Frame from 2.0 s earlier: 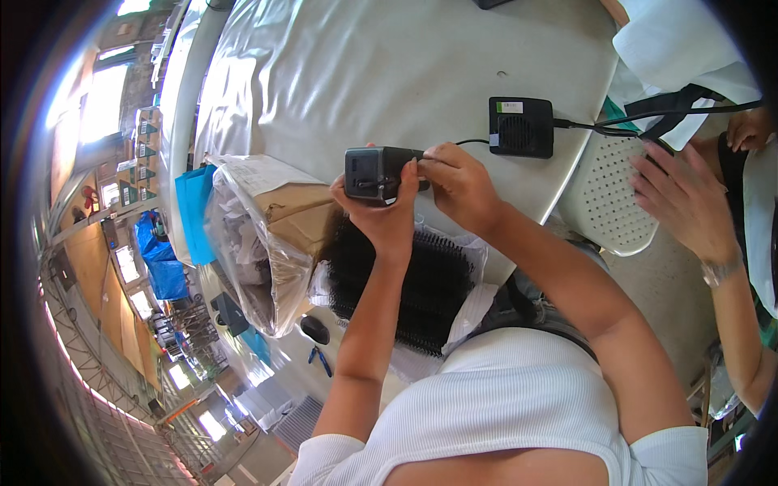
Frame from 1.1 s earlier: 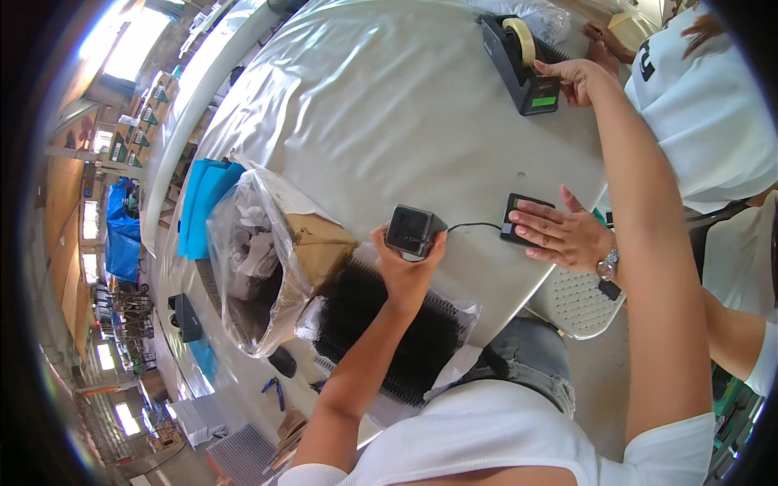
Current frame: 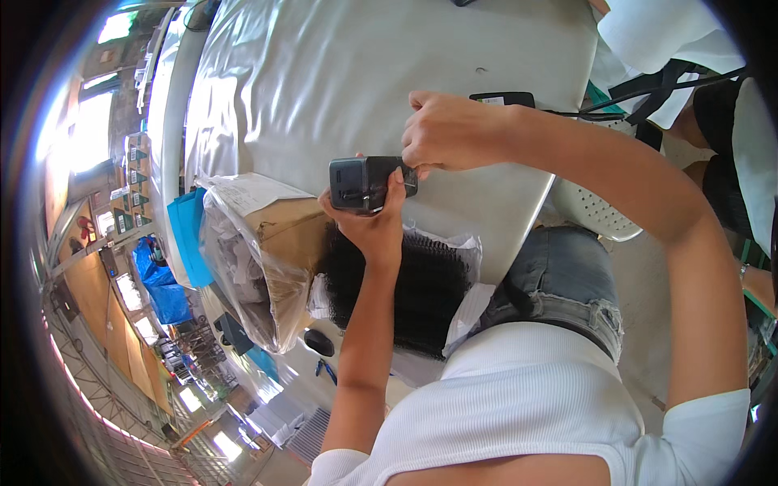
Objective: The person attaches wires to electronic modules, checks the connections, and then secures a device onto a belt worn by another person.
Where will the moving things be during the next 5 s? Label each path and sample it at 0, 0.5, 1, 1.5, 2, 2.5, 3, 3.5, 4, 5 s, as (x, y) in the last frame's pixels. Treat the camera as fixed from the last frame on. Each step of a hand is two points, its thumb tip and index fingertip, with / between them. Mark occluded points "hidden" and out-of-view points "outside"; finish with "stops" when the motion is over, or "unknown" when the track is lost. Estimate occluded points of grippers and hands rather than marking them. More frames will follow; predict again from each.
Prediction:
tall black electronic module: (370, 182) (366, 187) (368, 188) (369, 185) (368, 184) (375, 174) (381, 166) (387, 160) stops
left hand: (396, 173)/(346, 175) (400, 174)/(347, 180) (401, 177)/(346, 181) (400, 175)/(347, 179) (398, 174)/(349, 176) (412, 170)/(350, 173) (412, 162)/(355, 168) (411, 164)/(361, 166) (412, 167)/(362, 167) (420, 167)/(364, 163)
right hand: (426, 178)/(437, 162) (420, 171)/(426, 165) (407, 160)/(411, 139) (409, 168)/(415, 152) (415, 175)/(403, 157) (416, 166)/(404, 152) (412, 226)/(348, 187) (413, 241)/(362, 190) (413, 246)/(360, 195) (418, 246)/(357, 196)

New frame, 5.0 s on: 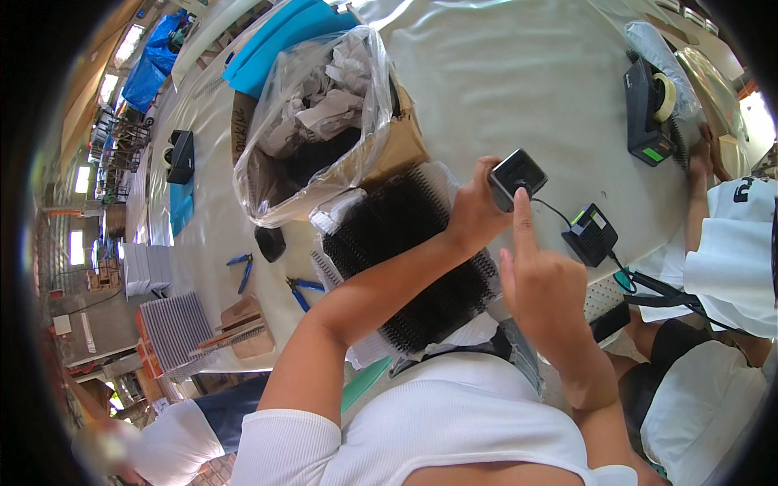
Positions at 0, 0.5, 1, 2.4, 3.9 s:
tall black electronic module: (517, 180) (518, 178) (518, 176) (490, 168) (504, 175)
left hand: (527, 205)/(498, 161) (527, 205)/(498, 161) (531, 198)/(500, 161) (506, 199)/(475, 162) (517, 220)/(484, 139)
right hand: (509, 256)/(527, 190) (501, 262)/(523, 196) (500, 255)/(541, 182) (591, 158)/(602, 137) (573, 209)/(565, 205)

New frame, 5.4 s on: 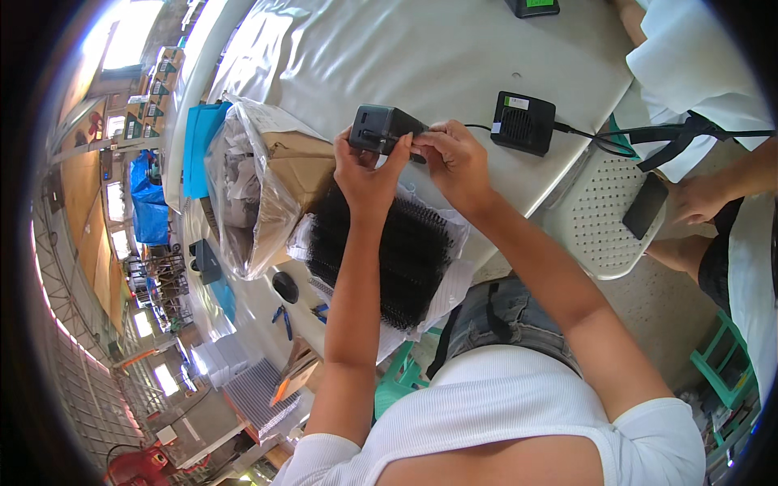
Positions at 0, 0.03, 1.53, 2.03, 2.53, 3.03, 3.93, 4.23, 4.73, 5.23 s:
left hand: (404, 136)/(369, 126) (404, 136)/(368, 126) (424, 137)/(376, 117) (412, 133)/(369, 122) (410, 134)/(370, 128) (411, 133)/(369, 127) (416, 150)/(370, 128) (418, 149)/(373, 127) (421, 147)/(379, 127) (429, 140)/(384, 124)
right hand: (421, 148)/(422, 142) (421, 147)/(422, 142) outside (440, 129)/(437, 148) (415, 132)/(425, 156) (428, 142)/(423, 134) (435, 143)/(429, 135) (436, 147)/(437, 143) (420, 146)/(417, 140) (405, 137)/(405, 126)

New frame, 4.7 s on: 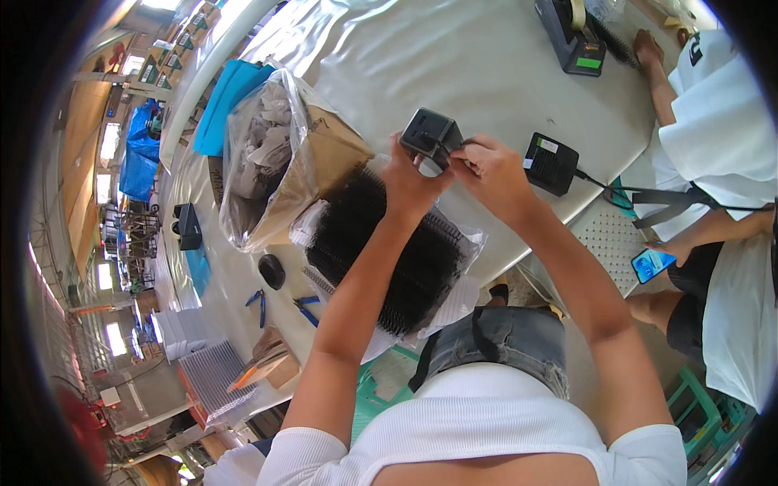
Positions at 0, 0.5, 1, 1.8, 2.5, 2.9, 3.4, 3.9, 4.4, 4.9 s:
long black power cord: (675, 194) (675, 194) (675, 194) (675, 194) (675, 194) (675, 194) (675, 194) (740, 245) (732, 268) (729, 243)
left hand: (453, 164)/(418, 135) (462, 160)/(423, 134) (449, 175)/(429, 128) (452, 177)/(434, 125) (516, 225)/(502, 192) (533, 161)/(532, 172) (549, 210)/(509, 172) (544, 203)/(563, 149) (540, 204)/(562, 156) (543, 203)/(565, 157)
right hand: (456, 163)/(455, 156) (450, 149)/(453, 140) (464, 168)/(465, 124) (478, 147)/(472, 134) (548, 198)/(563, 139) (542, 199)/(563, 147) (562, 211)/(579, 145) (627, 210)/(628, 207) (634, 256)/(645, 233) (574, 192)/(576, 181)

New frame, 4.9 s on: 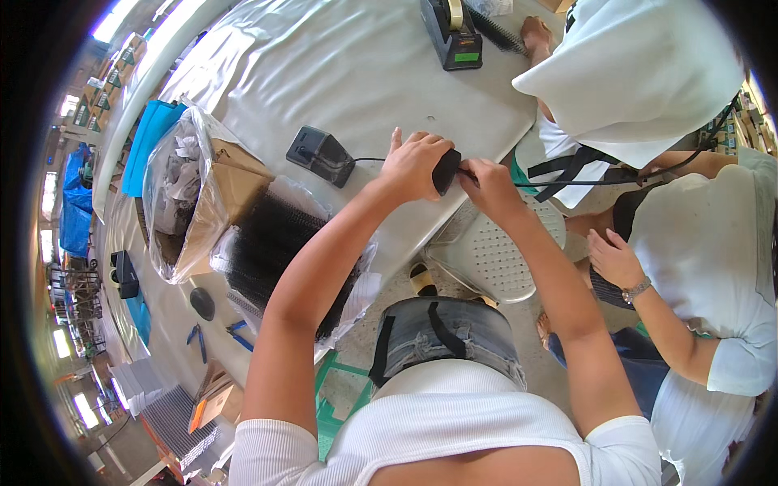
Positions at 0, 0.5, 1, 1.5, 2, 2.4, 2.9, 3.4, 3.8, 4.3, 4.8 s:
long black power cord: (626, 181) (619, 173) (615, 173) (589, 166) (593, 171) (614, 174) (629, 250) (606, 269) (604, 269) (595, 213) (591, 193)
left hand: (434, 194)/(449, 147) (437, 197)/(456, 156) (437, 197)/(455, 157) (439, 196)/(455, 156) (436, 196)/(452, 150) (447, 196)/(455, 141) (543, 284)/(548, 259) (532, 268)/(527, 273) (487, 247)/(481, 236) (482, 231)/(432, 205) (439, 207)/(437, 134)
right hand: (462, 177)/(463, 167) (461, 184)/(465, 175) (461, 184)/(465, 173) (461, 185)/(464, 173) (467, 188)/(468, 176) (486, 202)/(484, 186) (577, 305)/(580, 302) (521, 242)/(516, 238) (529, 326)/(539, 325) (501, 194)/(493, 199) (483, 183)/(482, 192)

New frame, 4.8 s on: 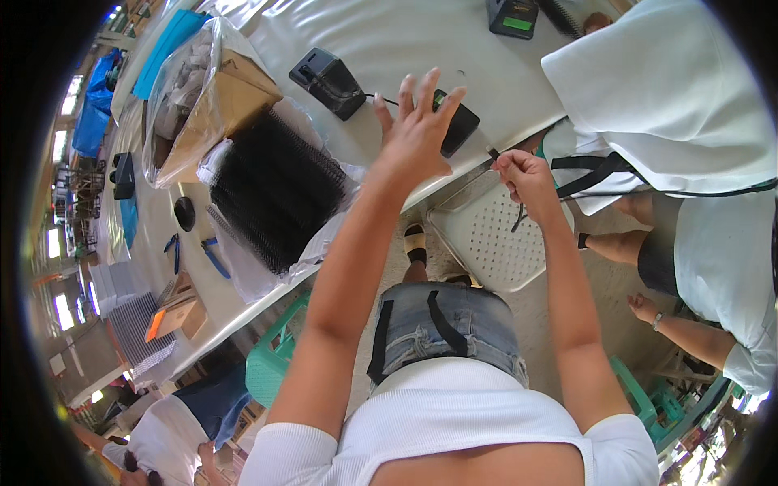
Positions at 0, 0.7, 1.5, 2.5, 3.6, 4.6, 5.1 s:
black power adapter box with green label: (452, 124) (456, 139) stops
long black power cord: (614, 194) (617, 193) (612, 195) (596, 191) (589, 194) (590, 200) (601, 190)
left hand: (442, 166)/(460, 88) (424, 160)/(467, 122) (427, 164)/(470, 126) (433, 165)/(474, 127) (432, 166)/(473, 127) (435, 164)/(478, 126) (436, 165)/(480, 126)
right hand: (497, 155)/(493, 165) (474, 155)/(472, 164) (472, 151)/(471, 167) (476, 159)/(484, 131) (475, 162)/(481, 146) (475, 160)/(479, 148) (472, 162)/(479, 153)

